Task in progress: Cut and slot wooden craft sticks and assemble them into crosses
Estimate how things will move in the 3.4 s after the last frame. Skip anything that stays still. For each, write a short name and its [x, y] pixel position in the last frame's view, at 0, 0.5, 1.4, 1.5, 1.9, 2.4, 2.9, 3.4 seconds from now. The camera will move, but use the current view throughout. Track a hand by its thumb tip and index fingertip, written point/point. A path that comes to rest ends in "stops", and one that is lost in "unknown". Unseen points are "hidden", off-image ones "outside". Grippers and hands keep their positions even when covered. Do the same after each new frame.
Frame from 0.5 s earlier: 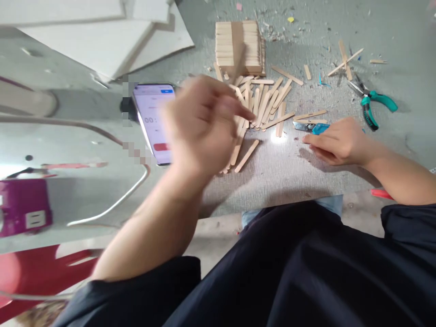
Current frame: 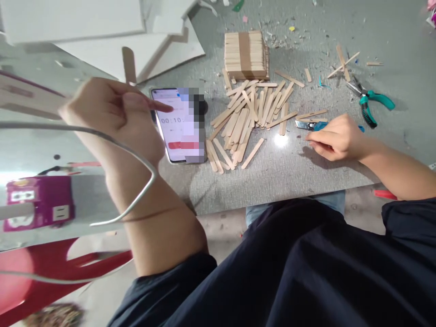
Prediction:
wooden craft stick: hidden [175, 76] [298, 125] [299, 125] [315, 117] [318, 130] [323, 129] [323, 126]
small dark blade: [301, 136] [302, 136] [300, 139] [301, 138] [314, 132] [313, 139] [316, 141] [318, 139]
right hand: [312, 144]/[308, 143] [312, 144]/[308, 143] [307, 143]/[300, 143] [308, 142]/[302, 142] [322, 130]/[308, 134] [322, 137]/[310, 140] [320, 142]/[317, 141] [320, 139]/[315, 141]

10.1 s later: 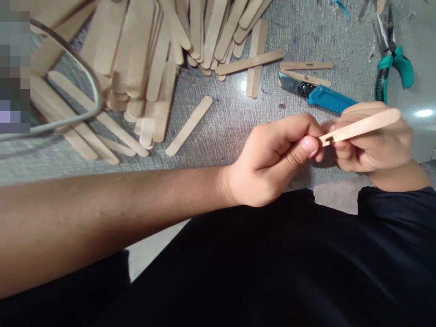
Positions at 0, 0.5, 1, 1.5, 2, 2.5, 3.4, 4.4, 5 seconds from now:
wooden craft stick: [358, 128] [358, 126] [360, 134] [364, 130] [361, 125] [357, 139] [323, 83] [313, 140] [304, 114]
wooden craft stick: [189, 125] [189, 125] [189, 125] [189, 125] [189, 125] [189, 125] [189, 125] [189, 125] [207, 129]
small dark blade: hidden [330, 136] [332, 142] hidden hidden hidden [339, 83] hidden hidden
blue utility knife: [327, 98] [327, 98] [327, 98] [327, 98] [327, 98] [327, 98] [327, 98] [363, 91] [374, 89]
left hand: [337, 152]/[314, 166] [346, 143]/[311, 164] [357, 153]/[310, 170] [356, 144]/[312, 165] [347, 144]/[312, 160] [340, 141]/[313, 163] [328, 120]/[309, 125] [301, 137]/[283, 148] [197, 122]/[191, 110]

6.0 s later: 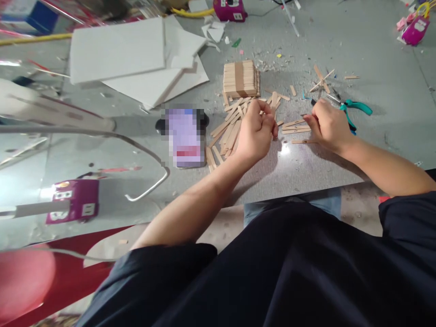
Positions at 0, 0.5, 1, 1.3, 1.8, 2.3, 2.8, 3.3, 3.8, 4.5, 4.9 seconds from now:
wooden craft stick: [262, 111] [272, 110] [274, 111] [274, 111] [285, 120] [285, 126] stops
small dark blade: [305, 117] [303, 119] [302, 120] [296, 125] [297, 128] [294, 132] [290, 127] [289, 130] [290, 130] [291, 132] [290, 134]
left hand: [270, 118]/[269, 120] [282, 124]/[275, 118] [281, 123]/[278, 125] [282, 120]/[278, 127] [285, 131]/[284, 137] [283, 133]/[285, 137] [283, 129]/[283, 136] [283, 132]/[282, 140] [286, 134]/[284, 142] [282, 133]/[283, 142] [282, 131]/[281, 144]
right hand: [303, 115]/[308, 120] [304, 122]/[307, 126] [306, 125]/[306, 125] [303, 129]/[304, 128] [303, 134]/[301, 132] [301, 137]/[303, 140] [297, 132]/[302, 141] [296, 133]/[300, 145] [296, 134]/[302, 144] [296, 137]/[302, 147] [295, 138]/[302, 149]

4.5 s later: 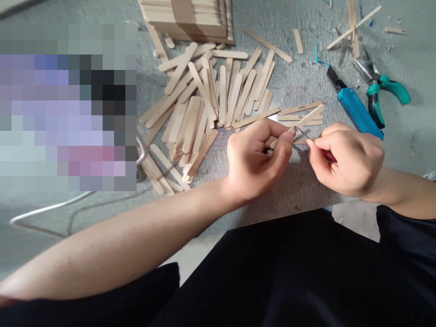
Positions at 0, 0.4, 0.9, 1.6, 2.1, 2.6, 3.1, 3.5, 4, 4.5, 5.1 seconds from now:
wooden craft stick: [298, 125] [298, 126] [297, 127] [299, 132] [302, 139] [307, 132] [303, 131] [302, 133] stops
small dark blade: [302, 133] [301, 137] [301, 139] [303, 141] [302, 145] [317, 118] [306, 132] [309, 134] [309, 133] [309, 136] [306, 135]
left hand: [288, 134]/[287, 146] [291, 134]/[283, 148] [291, 137]/[283, 151] [290, 146]/[284, 158] [296, 155]/[289, 166] [293, 144]/[290, 156] [294, 141]/[289, 152] [296, 142]/[288, 154] [295, 144]/[289, 156] [296, 148]/[294, 157] [296, 147]/[292, 154]
right hand: [310, 143]/[319, 162] [310, 146]/[319, 164] [310, 146]/[318, 166] [313, 148]/[322, 171] [312, 150]/[323, 174] [324, 133]/[330, 147] [310, 139]/[313, 144] [311, 139]/[310, 146] [312, 140]/[312, 148] [312, 140]/[318, 154] [297, 141]/[318, 150]

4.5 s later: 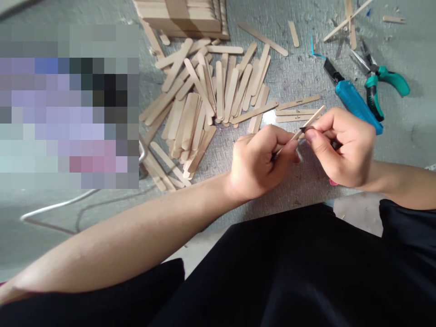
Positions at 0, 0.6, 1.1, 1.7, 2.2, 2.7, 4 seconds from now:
wooden craft stick: [302, 130] [300, 130] [300, 124] [310, 115] [311, 120] hidden [305, 133]
small dark blade: [306, 129] [302, 128] [304, 119] [312, 117] [312, 123] hidden hidden
left hand: [294, 142]/[292, 151] [294, 141]/[290, 149] [293, 137]/[297, 142] [311, 145]/[306, 139] [309, 138]/[300, 160] unknown
right hand: [309, 133]/[316, 148] [293, 134]/[315, 143] [303, 123]/[317, 135] [315, 123]/[321, 132] [316, 129]/[320, 133] [315, 142]/[318, 141] [302, 152]/[313, 141]

